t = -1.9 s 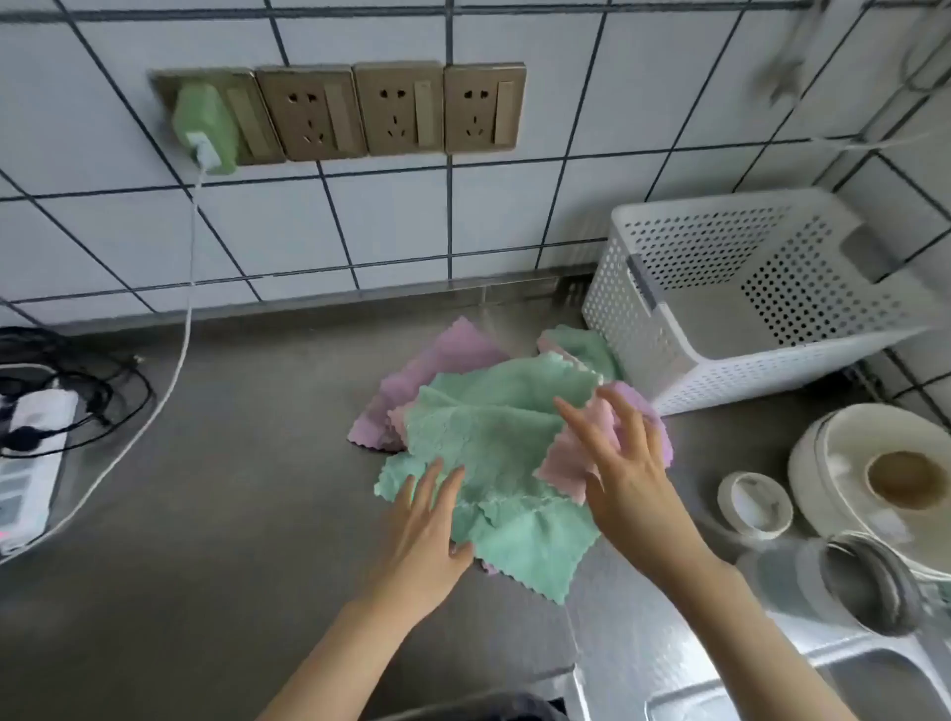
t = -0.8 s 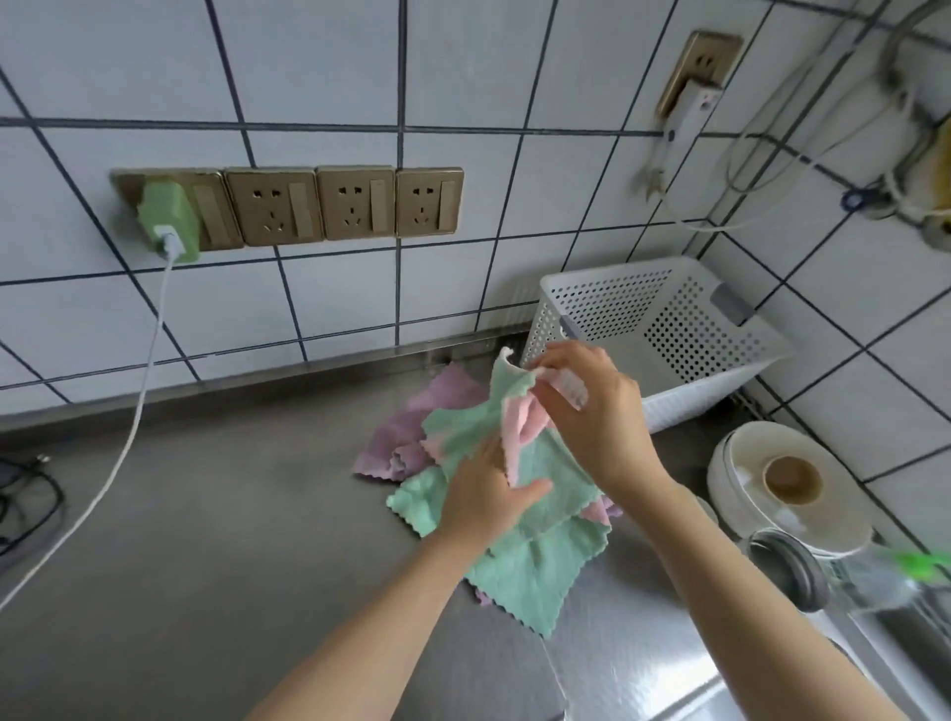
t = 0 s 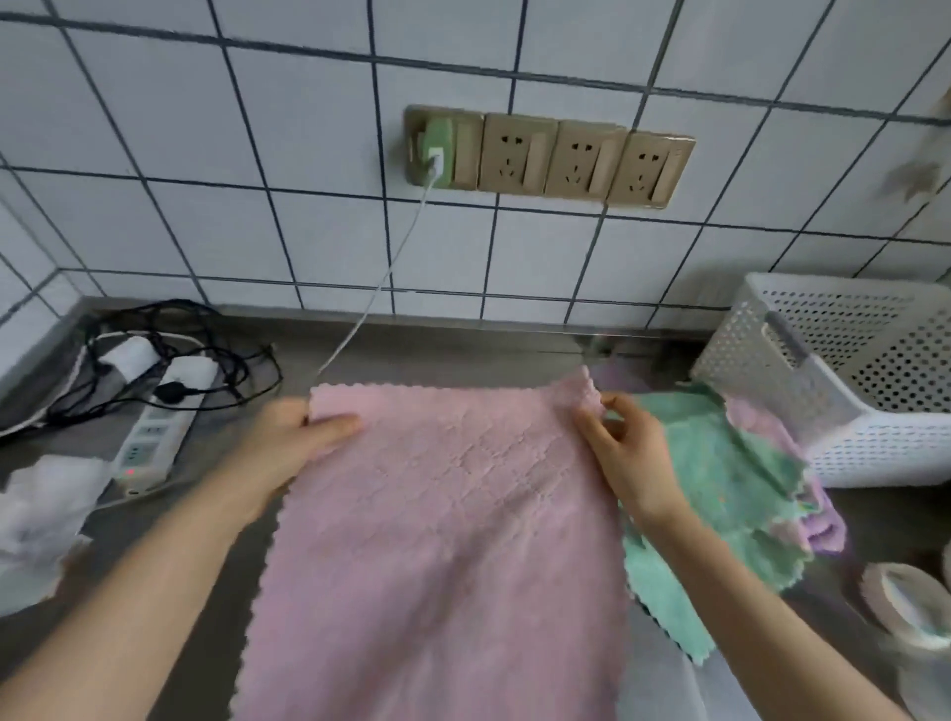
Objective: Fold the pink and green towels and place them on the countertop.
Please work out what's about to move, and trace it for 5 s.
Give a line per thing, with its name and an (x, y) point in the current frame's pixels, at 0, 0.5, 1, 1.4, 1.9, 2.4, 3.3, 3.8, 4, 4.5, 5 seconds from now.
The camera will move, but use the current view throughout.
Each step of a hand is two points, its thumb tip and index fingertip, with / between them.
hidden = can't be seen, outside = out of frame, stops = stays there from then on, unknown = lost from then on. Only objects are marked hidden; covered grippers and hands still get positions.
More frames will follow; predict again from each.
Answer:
pink and green towel: (446, 550) (416, 576) (407, 625) (408, 627) (408, 607) (408, 606) (414, 625) (415, 604) (411, 610) (410, 643) (394, 662)
left hand: (375, 425)/(352, 426) (337, 476)/(329, 442) outside/(398, 624) outside/(385, 644) (353, 668)/(355, 663) (297, 668)/(324, 670) (299, 587)/(283, 612) (292, 565)/(287, 566) (283, 592)/(267, 571) outside/(389, 684) outside/(439, 664)
right hand: (575, 408)/(587, 430) (514, 472)/(522, 456) (460, 697)/(455, 646) (534, 678)/(489, 651) (486, 663)/(508, 653) (522, 657)/(511, 648) (515, 556)/(540, 591) (515, 536)/(538, 572) (540, 546)/(547, 554) outside/(481, 673) outside

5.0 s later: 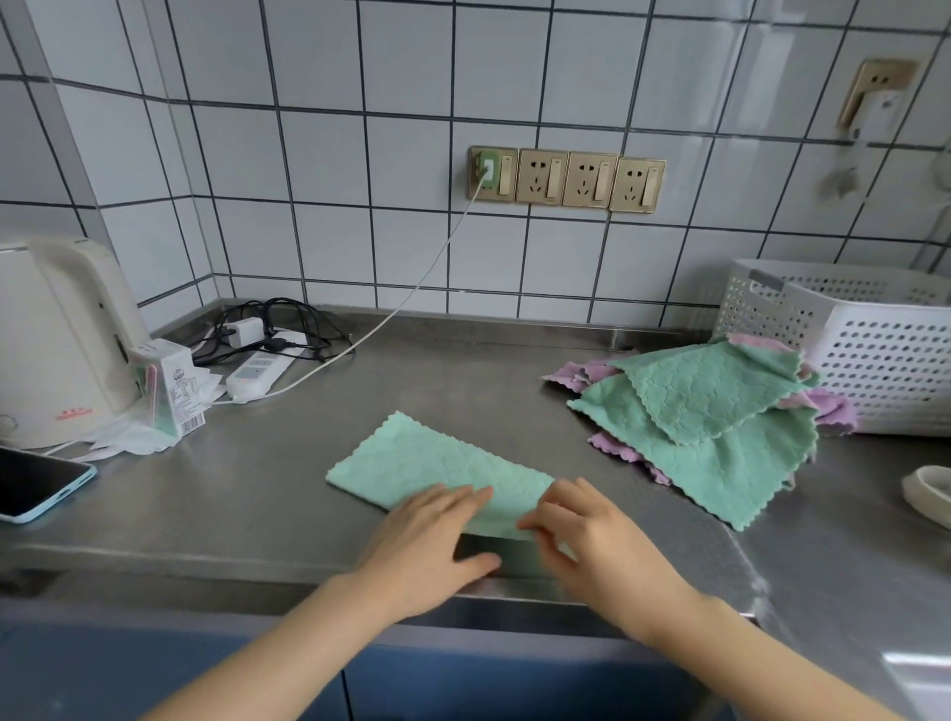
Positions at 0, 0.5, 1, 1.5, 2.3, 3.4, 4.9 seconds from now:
pink and green towel: (453, 473) (480, 493) (468, 511) (451, 475) (452, 474) (356, 410) (339, 405)
pink and green towel: (706, 384) (706, 384) (706, 384) (706, 384) (706, 384) (706, 384) (746, 318)
left hand: (499, 552)/(492, 480) (473, 519)/(496, 507) (396, 527)/(430, 527) (406, 476)/(387, 483) (416, 465)/(392, 432) (313, 404)/(315, 393) (672, 324)/(658, 342)
right hand: (533, 532)/(522, 534) (567, 538)/(543, 476) (526, 529)/(513, 533) (510, 454)/(514, 472) (510, 457)/(512, 465) (410, 395)/(414, 386) (815, 270)/(805, 270)

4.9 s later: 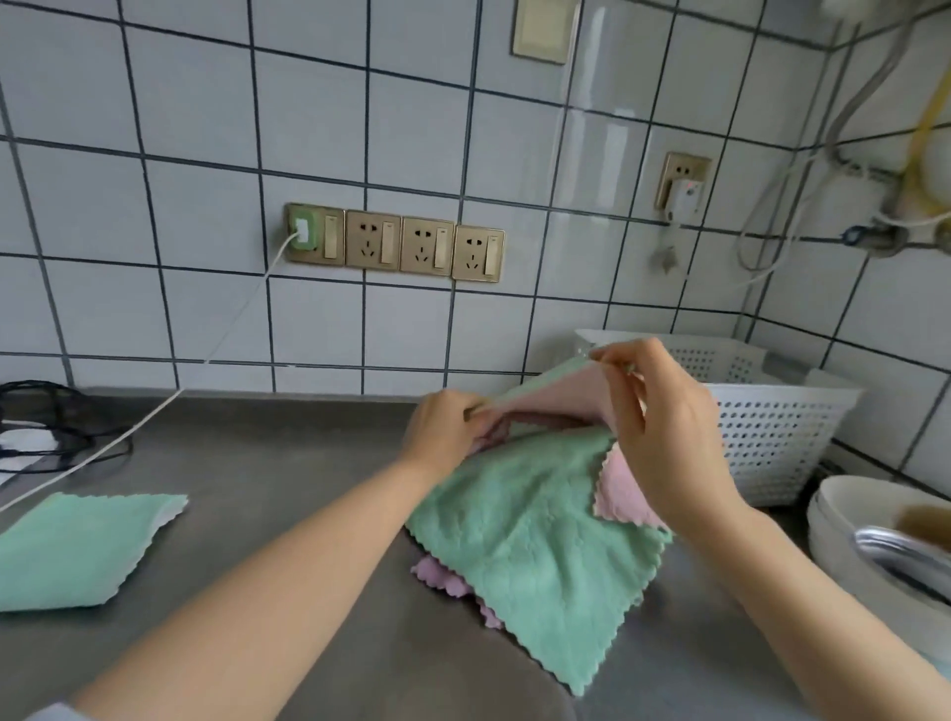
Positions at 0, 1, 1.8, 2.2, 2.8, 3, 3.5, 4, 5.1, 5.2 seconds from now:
pink and green towel: (572, 404) (307, 583) (291, 684) (290, 698) outside outside outside outside (222, 676) (211, 689)
left hand: (496, 414)/(479, 437) outside/(105, 337) (174, 551)/(187, 554) (176, 556)/(193, 547) outside/(214, 649) outside outside outside (30, 630)/(41, 621) (91, 701)/(118, 668)
right hand: (610, 366)/(602, 365) (520, 297)/(513, 331) (431, 540)/(421, 547) (412, 568)/(397, 550) outside outside outside (392, 688)/(398, 694) (415, 578)/(406, 579) (336, 666)/(322, 654)

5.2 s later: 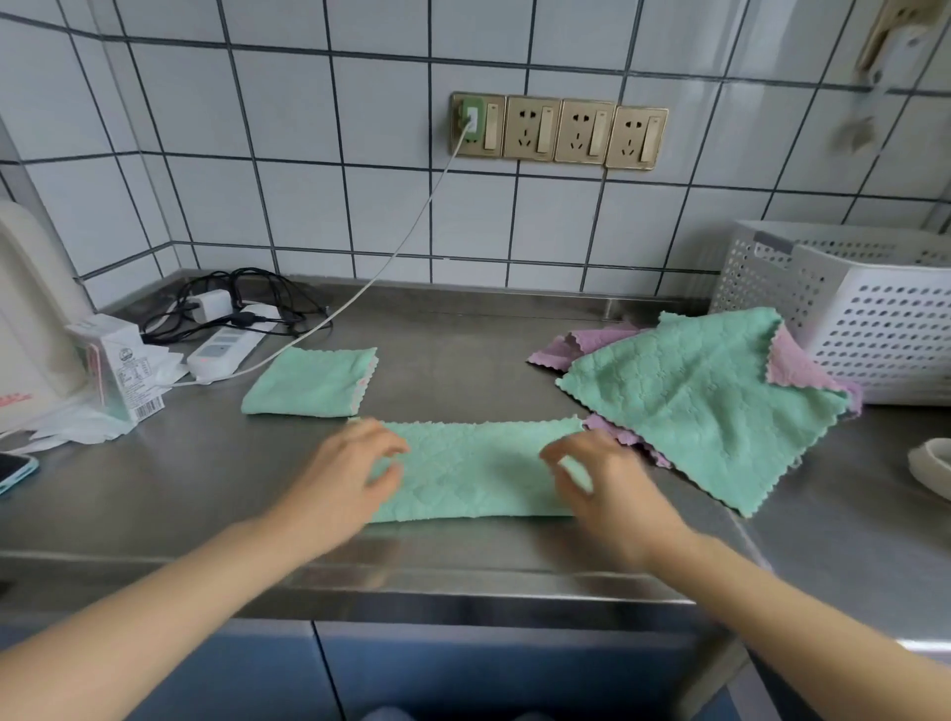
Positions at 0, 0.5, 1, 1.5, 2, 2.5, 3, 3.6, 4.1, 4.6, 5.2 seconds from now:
pink and green towel: (473, 470) (462, 476) (465, 480) (494, 498) (488, 518) (477, 458) (476, 459) (476, 453) (343, 338) (317, 372) (314, 367)
left hand: (404, 464)/(410, 449) (384, 572)/(402, 500) (502, 563)/(507, 492) (476, 544)/(503, 516) (415, 539)/(462, 524) (437, 450)/(411, 458) (436, 444)/(424, 407) (433, 441)/(423, 388) (294, 337)/(290, 312) (266, 369)/(275, 352) (340, 349)/(355, 342)
right hand: (559, 467)/(546, 459) (589, 528)/(570, 518) (568, 547)/(560, 553) (586, 534)/(550, 489) (550, 531)/(515, 524) (531, 441)/(552, 465) (543, 451)/(531, 417) (536, 446)/(531, 417) (385, 344)/(407, 309) (359, 364)/(362, 339) (438, 367)/(434, 356)

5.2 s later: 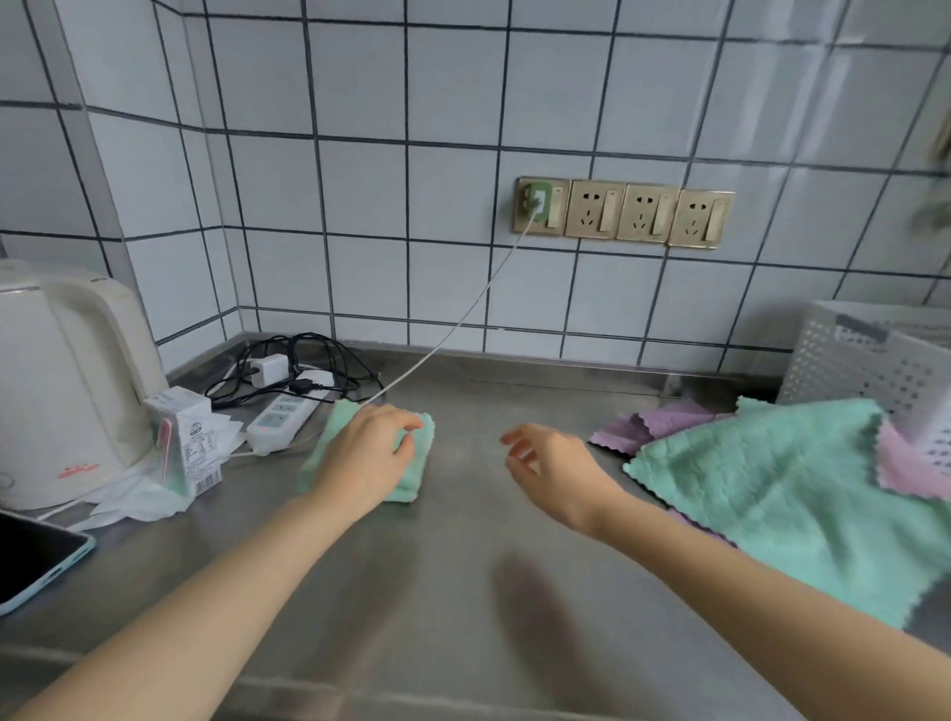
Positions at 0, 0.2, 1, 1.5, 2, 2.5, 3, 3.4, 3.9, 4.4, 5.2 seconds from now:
pink and green towel: (810, 488) (810, 488) (776, 493) (810, 519) (860, 542) (745, 513) (610, 443) (555, 448) (553, 570) (534, 575) (565, 565)
left hand: (406, 431)/(420, 423) (529, 432)/(541, 427) (817, 571)/(828, 494) (836, 462)/(866, 407) (840, 493)/(825, 483) (660, 478)/(669, 450) (518, 338)/(518, 337) (437, 474)/(476, 454) (439, 672)/(465, 648) (436, 455)/(458, 450) (524, 547)/(542, 512)
right hand: (510, 457)/(502, 442) (645, 455)/(629, 449) (924, 457)/(929, 476) (907, 463)/(916, 477) outside outside (811, 336)/(788, 341) (715, 505)/(684, 492) (737, 670)/(707, 665) (628, 492)/(608, 481) (639, 544)/(630, 529)

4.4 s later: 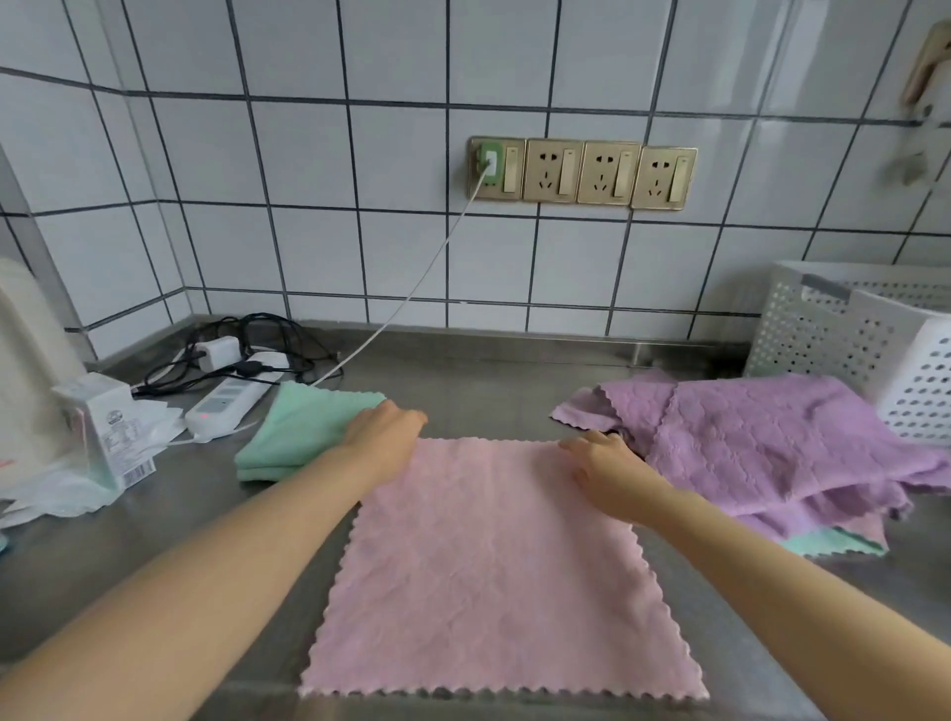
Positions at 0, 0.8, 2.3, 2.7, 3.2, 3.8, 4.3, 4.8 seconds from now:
pink and green towel: (493, 553) (515, 543) (516, 600) (497, 554) (492, 538) (490, 548) (494, 553) (522, 587)
left hand: (388, 434)/(413, 429) (472, 526)/(493, 490) (334, 660)/(355, 657) (378, 507)/(353, 511) (376, 489)/(349, 503) (526, 652)/(525, 575) (403, 651)/(413, 577) (566, 685)/(592, 629)
right hand: (588, 465)/(569, 454) (590, 519)/(582, 503) (736, 681)/(748, 705) (625, 500)/(640, 515) (611, 493)/(620, 505) (578, 615)/(537, 580) (664, 631)/(629, 597) outside/(583, 700)

